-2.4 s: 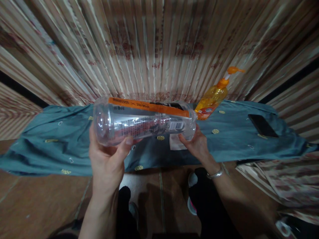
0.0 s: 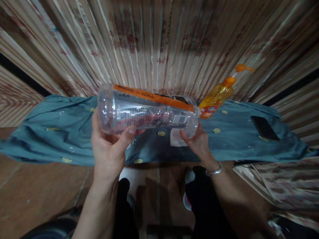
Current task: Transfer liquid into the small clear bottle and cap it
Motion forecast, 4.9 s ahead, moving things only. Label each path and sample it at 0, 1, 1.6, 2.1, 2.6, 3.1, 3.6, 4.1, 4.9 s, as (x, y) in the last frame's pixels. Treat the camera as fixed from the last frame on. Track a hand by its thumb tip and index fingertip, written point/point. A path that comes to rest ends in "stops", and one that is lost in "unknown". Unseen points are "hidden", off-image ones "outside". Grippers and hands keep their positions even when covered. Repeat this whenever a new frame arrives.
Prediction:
left hand: (139, 125)/(123, 114) (141, 124)/(123, 113) (141, 123)/(122, 111) (140, 122)/(122, 111) (140, 123)/(114, 105) (140, 122)/(115, 107) (139, 121)/(115, 106) (139, 121)/(115, 105) (140, 123)/(116, 108)

